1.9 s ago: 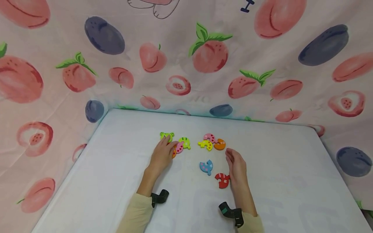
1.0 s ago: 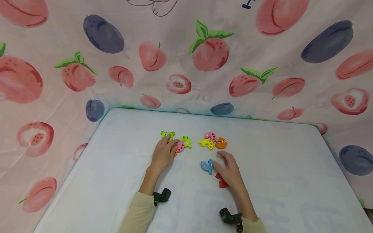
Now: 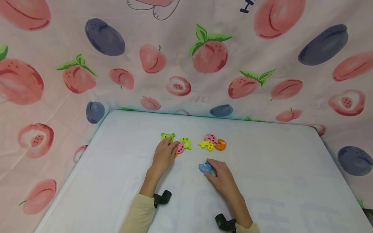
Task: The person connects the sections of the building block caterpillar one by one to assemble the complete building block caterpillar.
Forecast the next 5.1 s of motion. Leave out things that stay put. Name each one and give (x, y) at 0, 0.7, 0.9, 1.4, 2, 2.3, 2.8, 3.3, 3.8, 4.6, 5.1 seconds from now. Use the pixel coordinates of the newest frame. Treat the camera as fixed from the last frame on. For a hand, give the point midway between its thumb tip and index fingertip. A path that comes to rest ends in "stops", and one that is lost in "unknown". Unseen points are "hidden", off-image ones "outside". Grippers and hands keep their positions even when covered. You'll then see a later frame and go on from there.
blue caterpillar block: (206, 168) (204, 168) (203, 166) (199, 162) (193, 151) stops
right hand: (207, 167) (203, 165) (201, 163) (195, 160) (191, 148) (190, 147) (192, 152) (196, 157) (199, 155) stops

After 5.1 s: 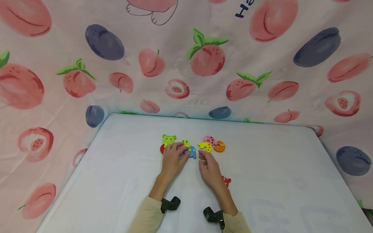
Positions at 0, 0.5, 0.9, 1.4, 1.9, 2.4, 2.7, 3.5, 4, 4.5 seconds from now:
yellow caterpillar block: (206, 147) (203, 147) (206, 155) (205, 162) (204, 164) (203, 165) (201, 163) (196, 158) stops
right hand: (199, 155) (202, 150) (204, 157) (204, 162) (202, 163) (202, 164) (201, 162) (195, 157) (206, 160) (229, 167)

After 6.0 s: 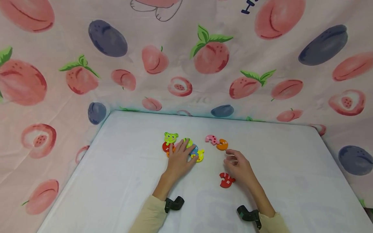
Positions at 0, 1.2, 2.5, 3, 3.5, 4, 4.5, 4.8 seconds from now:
red caterpillar block: (227, 181) (227, 179) (216, 156) (206, 150) stops
right hand: (226, 155) (224, 179) (214, 158) (204, 151) (203, 152) (209, 141) stops

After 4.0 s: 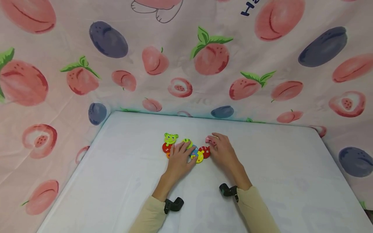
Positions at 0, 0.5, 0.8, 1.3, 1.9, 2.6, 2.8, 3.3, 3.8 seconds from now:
pink caterpillar block: (212, 140) (211, 140) (210, 141) (212, 147) stops
orange caterpillar tail block: hidden hidden hidden hidden hidden (224, 147) (224, 147) (223, 147) (220, 153)
left hand: (197, 152) (203, 154) stops
right hand: (209, 142) (210, 141) (211, 141) (212, 147) (211, 148) (224, 145) (223, 144) (222, 145) (218, 151)

